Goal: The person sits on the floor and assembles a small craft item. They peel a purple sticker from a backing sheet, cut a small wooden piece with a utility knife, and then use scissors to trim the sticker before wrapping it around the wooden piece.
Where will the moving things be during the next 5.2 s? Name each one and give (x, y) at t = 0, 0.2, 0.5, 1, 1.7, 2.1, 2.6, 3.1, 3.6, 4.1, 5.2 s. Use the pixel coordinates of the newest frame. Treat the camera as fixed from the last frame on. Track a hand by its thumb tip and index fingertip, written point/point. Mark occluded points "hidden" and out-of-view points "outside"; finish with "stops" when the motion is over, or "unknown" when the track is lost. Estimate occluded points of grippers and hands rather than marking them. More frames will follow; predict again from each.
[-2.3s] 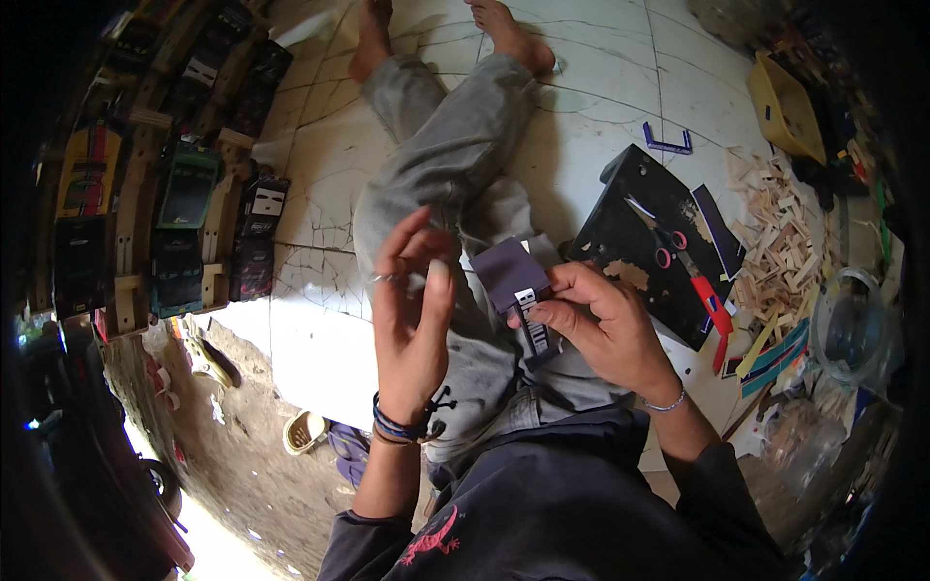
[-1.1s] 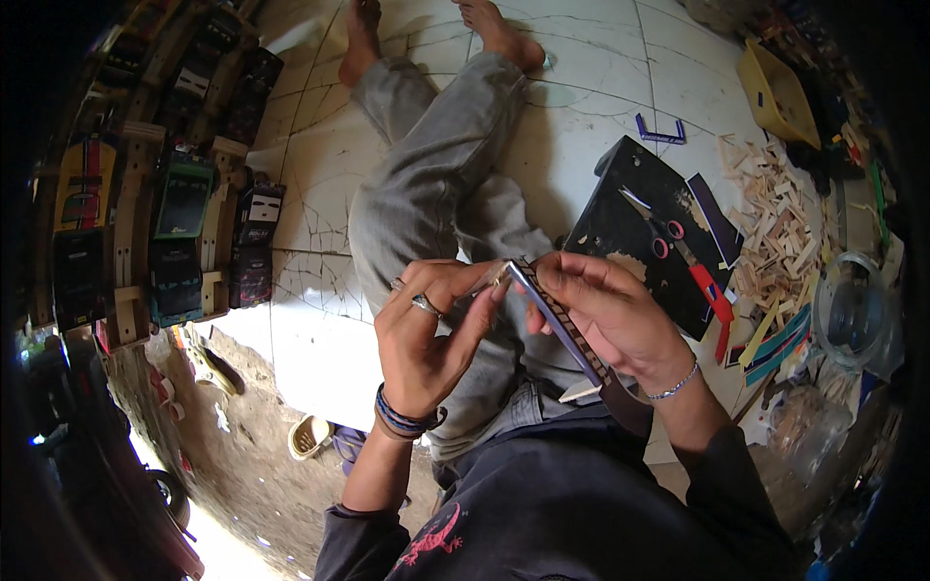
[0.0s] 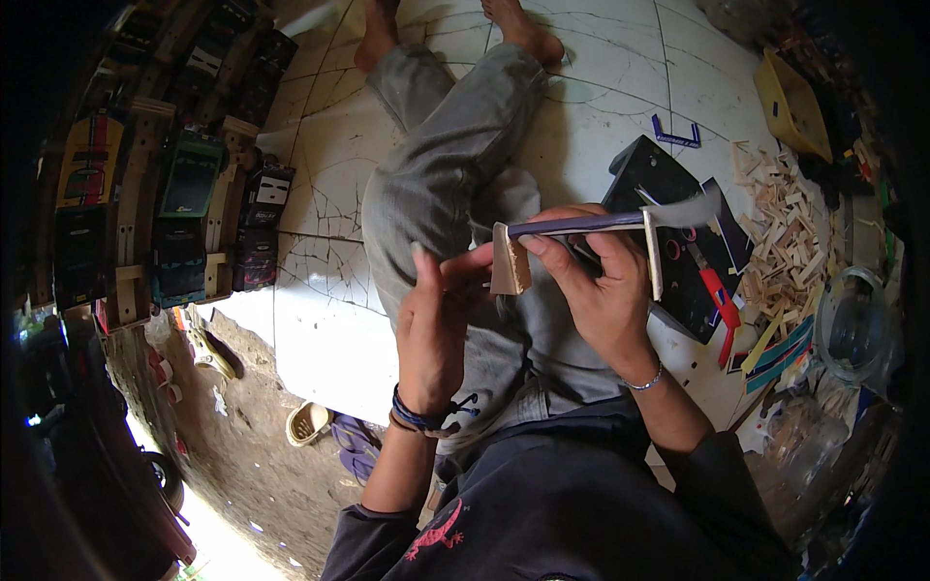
wooden frame with purple BISMILLAH sticker: (578, 225) (581, 240) (587, 260) (593, 273) (589, 273) (599, 262) (620, 259) (620, 262) (562, 241) (550, 253) (507, 308)
scissors with black and pink handles: (677, 232) (677, 232) (677, 232) (677, 232) (677, 232) (677, 232) (677, 232) (677, 232) (677, 232) (672, 241) (286, 396)
left hand: (451, 259)/(485, 244) (467, 263)/(491, 245) (485, 266)/(498, 246) (511, 286)/(498, 257) (520, 326)/(497, 309) (529, 321)/(488, 230) (550, 298)/(519, 235) (552, 307)/(523, 252) (506, 284)/(451, 218) (501, 293)/(432, 209) (452, 330)/(389, 232)
right hand: (535, 245)/(539, 224) (534, 252)/(534, 230) (535, 263)/(533, 237) (535, 271)/(536, 248) (543, 303)/(522, 290) (547, 287)/(531, 271) (567, 282)/(556, 263) (564, 289)/(559, 255) (675, 245)/(685, 232) (689, 234)/(701, 232) (610, 308)/(635, 273)

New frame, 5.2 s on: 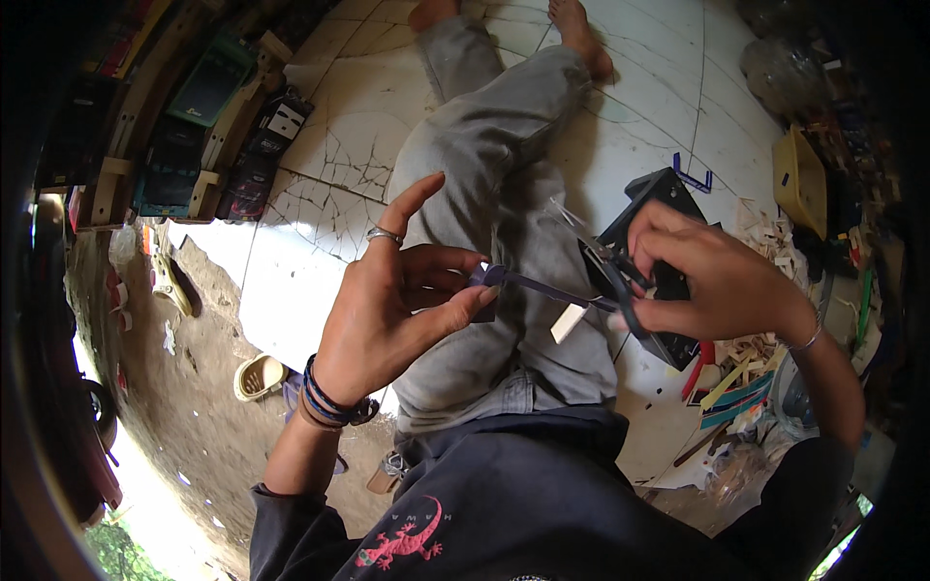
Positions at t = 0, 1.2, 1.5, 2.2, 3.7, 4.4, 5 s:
wooden frame with purple BISMILLAH sticker: (541, 288) (565, 302) (560, 299) (563, 303) (561, 300) (569, 281) (601, 289)
scissors with black and pink handles: (610, 261) (641, 321) (633, 319) (626, 324) (615, 328) (696, 256) (685, 260)
left hand: (478, 298)/(433, 182) (505, 314)/(461, 177) (509, 319)/(459, 169) (511, 323)/(466, 170) (519, 317)/(478, 179) (514, 292)/(503, 175) (561, 297)/(568, 179)
right hand: (633, 310)/(658, 284) (651, 380)/(658, 349) (656, 372)/(662, 347) (654, 360)/(663, 352) (648, 362)/(662, 350) (700, 270)/(713, 263) (604, 287)/(582, 279)

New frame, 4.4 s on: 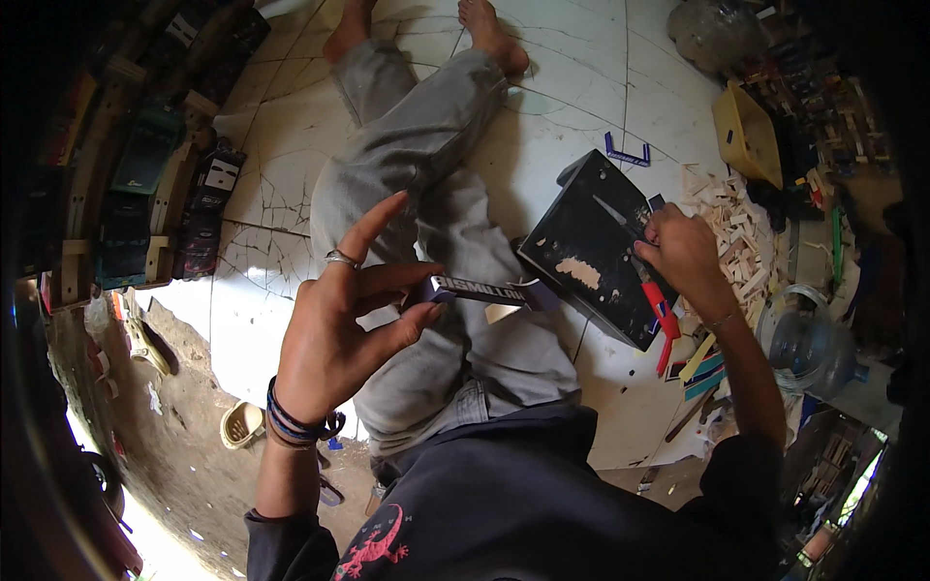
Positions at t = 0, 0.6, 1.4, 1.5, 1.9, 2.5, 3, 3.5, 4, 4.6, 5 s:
wooden frame with purple BISMILLAH sticker: (482, 290) (518, 293) (534, 320) (534, 323) (531, 324) (505, 303) (499, 290) (491, 284) (357, 247) (387, 263) (386, 265)
left hand: (431, 311)/(398, 201) (472, 309)/(456, 192) (472, 304)/(471, 278) (472, 304)/(471, 278) (462, 295)/(470, 264) (429, 276)/(428, 245) (436, 263)/(429, 239) (429, 265)/(426, 246) (395, 244)/(402, 235) (407, 255)/(411, 242) (409, 250)/(413, 238)
right hand: (645, 247)/(657, 237) (524, 289)/(505, 284) (536, 289)/(500, 297) (538, 289)/(500, 302) (535, 290)/(498, 305) (505, 261)/(466, 278) (505, 255)/(464, 266) (501, 249)/(460, 256) (472, 246)/(460, 238) (457, 260)/(458, 248) (452, 246)/(453, 243)

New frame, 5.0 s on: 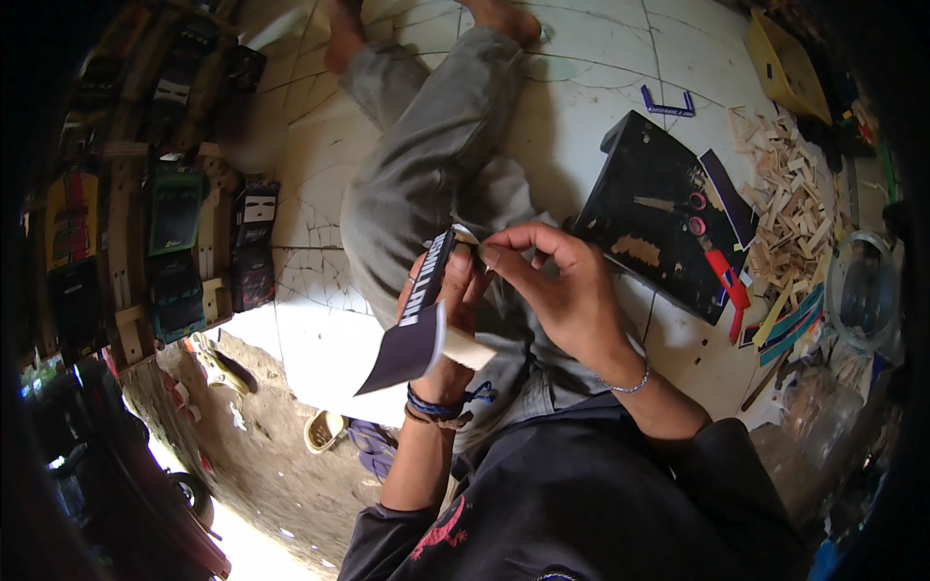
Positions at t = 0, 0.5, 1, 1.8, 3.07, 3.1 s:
wooden frame with purple BISMILLAH sticker: (427, 282) (467, 283) (457, 275) (479, 317) (492, 304) (491, 304)
scissors with black and pink handles: (680, 209) (681, 212) (680, 217) (595, 272) (580, 261) (579, 260)
left hand: (449, 262)/(451, 248) (499, 244)/(502, 228) (516, 244)/(508, 219) (504, 261)/(486, 240) (513, 262)/(494, 232) (513, 262)/(494, 231)
right hand: (490, 254)/(493, 246) (693, 220)/(695, 200) (700, 234)/(702, 214) (612, 312)/(639, 275) (612, 300)/(642, 264) (612, 300)/(642, 264)

